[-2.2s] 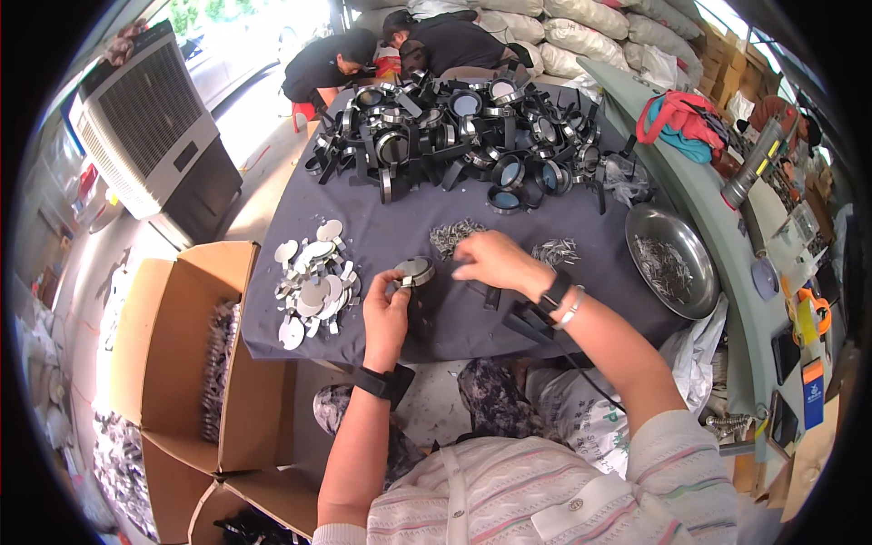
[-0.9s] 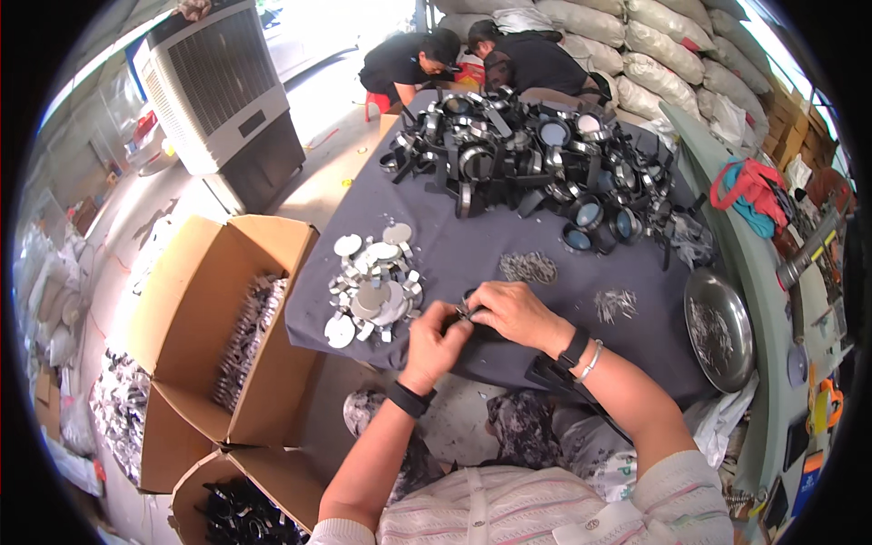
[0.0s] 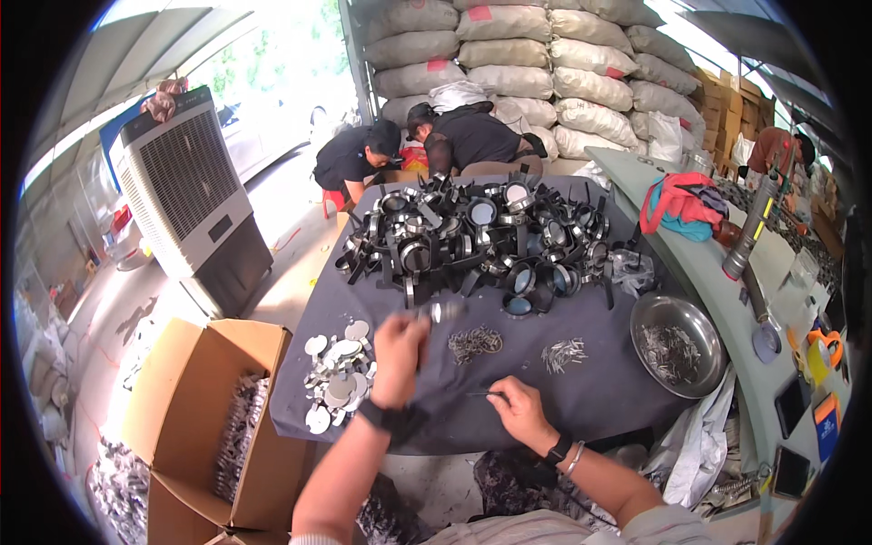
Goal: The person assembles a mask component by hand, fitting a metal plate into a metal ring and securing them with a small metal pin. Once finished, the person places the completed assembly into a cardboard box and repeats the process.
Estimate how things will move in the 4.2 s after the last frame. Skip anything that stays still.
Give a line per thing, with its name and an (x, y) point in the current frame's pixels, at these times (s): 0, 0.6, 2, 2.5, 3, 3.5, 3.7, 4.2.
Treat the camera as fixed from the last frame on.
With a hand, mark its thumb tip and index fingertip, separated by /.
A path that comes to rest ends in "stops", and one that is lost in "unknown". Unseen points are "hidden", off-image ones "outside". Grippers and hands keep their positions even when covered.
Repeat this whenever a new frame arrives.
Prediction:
black and silver ring with handle: hidden hidden hidden (290, 481) (435, 375) (434, 364) (444, 381) (444, 382)
left hand: (425, 317)/(424, 320) (254, 439)/(251, 430) outside (273, 491)/(264, 482) (445, 399)/(419, 363) (450, 393)/(435, 367) stops
right hand: (487, 398)/(493, 394) (506, 380)/(504, 374) (527, 369)/(527, 359) (396, 447)/(392, 455) (456, 407)/(460, 409) (401, 335)/(393, 327) (380, 334)/(377, 328) (377, 337)/(391, 338)

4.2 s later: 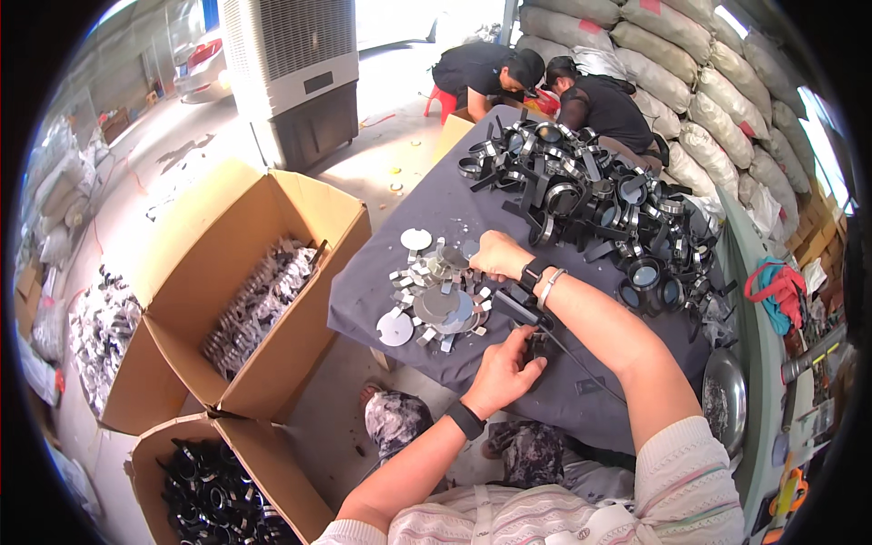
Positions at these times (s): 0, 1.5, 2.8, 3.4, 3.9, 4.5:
black and silver ring with handle: (537, 345) (532, 320) stops
round metal plate with tabs: (469, 252) (537, 316) stops
left hand: (542, 361)/(534, 329) (535, 353)/(524, 308) (523, 332)/(526, 319) (518, 329)/(523, 320) (522, 331)/(527, 323) (521, 337)/(526, 324)
right hand: (475, 263)/(488, 271) (547, 294)/(543, 287) (544, 338)/(543, 330) (614, 355)/(620, 353) (555, 344)/(560, 346) (536, 344)/(543, 339)

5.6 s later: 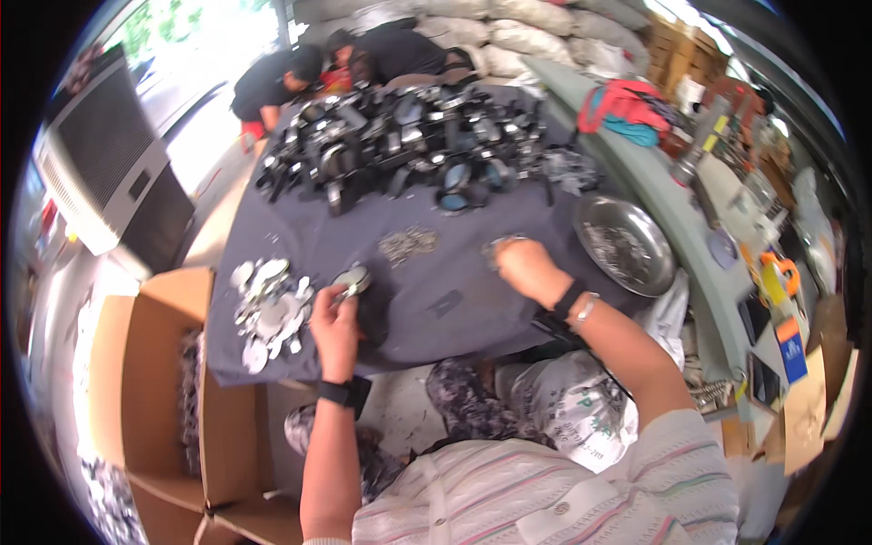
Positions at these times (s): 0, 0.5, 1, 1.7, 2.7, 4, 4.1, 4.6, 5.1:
black and silver ring with handle: (353, 282) (353, 285) (352, 284) (351, 282) (353, 288) (361, 307) (359, 307) (358, 311) (361, 300)
round metal plate with tabs: (352, 278) (351, 282) (350, 280) (350, 279) (351, 285) (360, 301) stops
left hand: (351, 297)/(350, 288) (354, 297)/(354, 288) (353, 299)/(352, 291) (350, 302)/(350, 291) (348, 305)/(351, 293) (357, 304)/(356, 308) (354, 306)/(357, 312) (364, 320)/(352, 314) (361, 314)/(354, 307)
right hand: (505, 262)/(504, 256) (375, 293)/(369, 291) (368, 284)/(368, 285) (371, 293)/(373, 294) (366, 299)/(368, 285) (375, 307)/(372, 298) (373, 308)/(369, 297) (366, 309)/(362, 295) (374, 306)/(374, 297)

